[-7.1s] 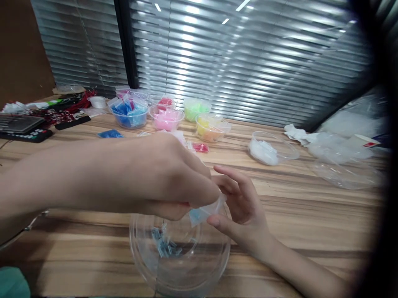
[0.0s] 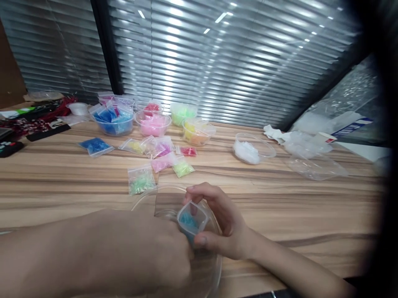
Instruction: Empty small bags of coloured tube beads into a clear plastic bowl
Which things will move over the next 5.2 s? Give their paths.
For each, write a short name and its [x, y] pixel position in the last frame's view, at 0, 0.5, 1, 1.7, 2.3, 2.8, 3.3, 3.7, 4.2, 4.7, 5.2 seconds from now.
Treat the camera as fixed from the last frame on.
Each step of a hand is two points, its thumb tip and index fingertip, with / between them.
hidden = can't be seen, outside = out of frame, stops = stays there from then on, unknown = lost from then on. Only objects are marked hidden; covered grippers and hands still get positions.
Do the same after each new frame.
small clear bag of light blue tube beads: [192, 223] [193, 219] [191, 222] [188, 224] [192, 226] [190, 241] [188, 239] [186, 233] [191, 231] [193, 225] [195, 219]
right hand: [192, 244]/[190, 189] [194, 240]/[194, 188] [195, 233]/[194, 186] [192, 231]/[193, 183] [193, 229]/[194, 180] [193, 231]/[195, 181] [192, 229]/[194, 181] [193, 229]/[195, 181] [198, 222]/[202, 177] [199, 217]/[204, 176] [199, 211]/[199, 179]

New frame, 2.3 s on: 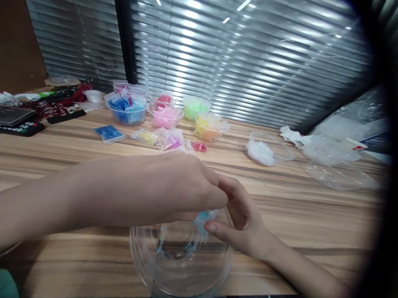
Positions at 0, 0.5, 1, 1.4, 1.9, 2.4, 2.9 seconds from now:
small clear bag of light blue tube beads: [204, 221] [201, 236] [199, 233] [197, 228] [203, 226] [205, 221] [207, 215]
left hand: [200, 199]/[212, 224] [206, 210]/[225, 226] [209, 205]/[219, 228] [205, 201]/[214, 233] [203, 201]/[244, 232] [207, 193]/[237, 212] [165, 197]/[183, 203]
right hand: [203, 224]/[210, 175] [203, 226]/[210, 176] [203, 225]/[209, 176] [204, 224]/[210, 176] [210, 219]/[218, 173] [211, 213]/[220, 172] [210, 208]/[214, 175]

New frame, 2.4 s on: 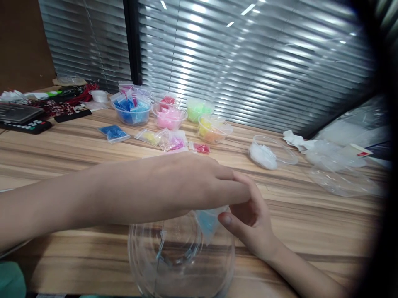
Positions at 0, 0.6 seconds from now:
left hand: [212, 194]/[242, 214] [169, 197]/[186, 203]

